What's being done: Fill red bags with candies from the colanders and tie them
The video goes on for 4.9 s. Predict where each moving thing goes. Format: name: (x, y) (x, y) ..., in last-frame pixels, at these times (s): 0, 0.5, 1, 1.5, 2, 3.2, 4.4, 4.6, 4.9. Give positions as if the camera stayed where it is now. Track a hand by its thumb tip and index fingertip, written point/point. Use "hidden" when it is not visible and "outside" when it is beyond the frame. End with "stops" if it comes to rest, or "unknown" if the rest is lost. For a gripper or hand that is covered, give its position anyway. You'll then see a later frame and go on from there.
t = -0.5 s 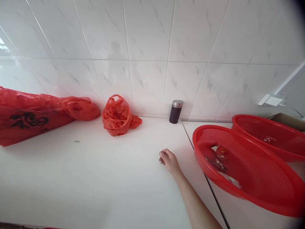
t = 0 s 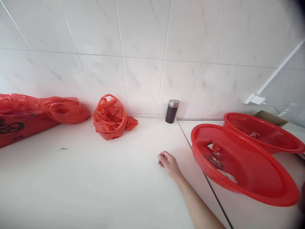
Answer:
red plastic bag: (132, 123) (132, 123) (150, 134) (141, 153) (144, 157) (148, 181) (169, 199) (173, 202) (169, 187)
long pink snack packet: (228, 176) (228, 176) (228, 176) (228, 176) (228, 176) (228, 176) hidden hidden (182, 161)
right hand: (159, 156)/(160, 160) (158, 155)/(159, 159) (164, 149)/(163, 147) (171, 148)/(169, 151) (150, 192)/(142, 188) (168, 181)/(170, 182) unknown

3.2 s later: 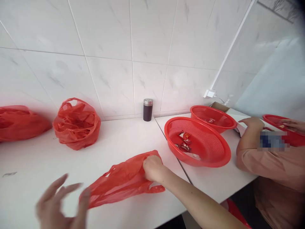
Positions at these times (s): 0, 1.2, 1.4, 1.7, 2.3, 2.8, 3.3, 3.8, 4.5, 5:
red plastic bag: (125, 180) (147, 190) (151, 192) (147, 180) (149, 180) (149, 180) (149, 180) (148, 183) stops
long pink snack packet: (193, 155) hidden hidden (157, 151) (152, 177) stops
dark red candy packets: (183, 147) hidden hidden hidden (173, 141) (176, 143) (178, 138) (143, 182) stops

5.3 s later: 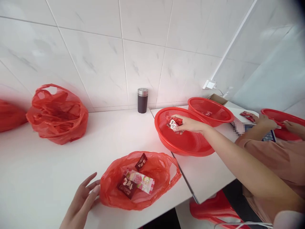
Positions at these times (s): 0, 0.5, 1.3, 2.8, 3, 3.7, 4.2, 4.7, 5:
red plastic bag: (139, 180) (137, 182) (138, 185) (100, 182) (102, 181) (99, 182) (88, 182) (110, 171) (105, 185)
red and gold candy packets: (175, 123) (137, 170) (137, 170) hidden hidden hidden hidden hidden hidden
left hand: (98, 182)/(97, 172) (109, 180)/(111, 182) (112, 181)/(117, 173) (10, 123)/(42, 123) (17, 124)/(47, 125) (115, 153)/(118, 146) (96, 140)/(96, 156) (90, 157)/(101, 153) (100, 157)/(114, 146)
right hand: (174, 131)/(168, 120) (156, 172)/(145, 161) (159, 173)/(156, 169) (133, 112)/(133, 103) (139, 151)/(137, 137) (76, 129)/(59, 136) (92, 159)/(90, 160) (106, 142)/(98, 140) (108, 154)/(113, 159)

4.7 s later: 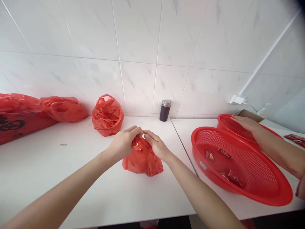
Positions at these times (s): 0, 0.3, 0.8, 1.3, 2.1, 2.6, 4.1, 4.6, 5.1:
red plastic bag: (142, 158) (138, 167) (137, 158) (139, 157) (139, 156) (141, 157) (118, 139) (66, 158) outside
left hand: (133, 144)/(140, 142) (139, 145)/(148, 140) (125, 142)/(130, 147) (135, 146)/(133, 146) (138, 145)/(135, 146) (139, 147)/(136, 149) (109, 138)/(104, 135) unknown
right hand: (144, 135)/(138, 133) (146, 143)/(148, 148) (148, 148)/(153, 145) (147, 146)/(150, 146) (144, 148)/(148, 145) (145, 147)/(150, 148) (158, 138)/(159, 138) (154, 143)/(156, 142) (154, 143)/(155, 144)

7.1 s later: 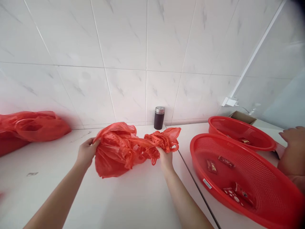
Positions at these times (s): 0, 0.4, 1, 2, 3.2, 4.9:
large red bag of spare bags: (114, 151) (106, 144) (92, 132) stops
red plastic bag: (162, 141) (149, 144) (150, 148) (140, 185) (144, 200) hidden
crumpled red bag bundle: (142, 149) (133, 144) (127, 138) (121, 138) stops
right hand: (157, 142)/(160, 136) (152, 145)/(159, 136) (155, 154)/(155, 154) (205, 220)/(204, 225) (180, 224)/(169, 216) (183, 163)/(182, 155)

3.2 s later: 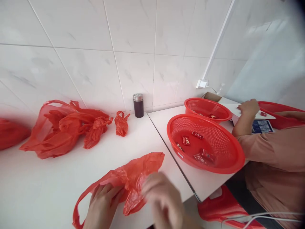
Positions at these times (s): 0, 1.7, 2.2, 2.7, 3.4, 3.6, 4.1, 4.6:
red plastic bag: (126, 183) hidden hidden hidden (125, 185) (124, 186) (122, 190) (122, 187)
dark candy packet with white label: (180, 148) hidden (161, 132) (142, 141) (129, 177) stops
red and white candy packets: (204, 156) (204, 156) (204, 156) (190, 146) (173, 134) (169, 131) (133, 166) (138, 169)
right hand: (149, 191)/(139, 188) (158, 143)/(158, 137) (163, 136)/(159, 132) (141, 142)/(136, 138) unknown

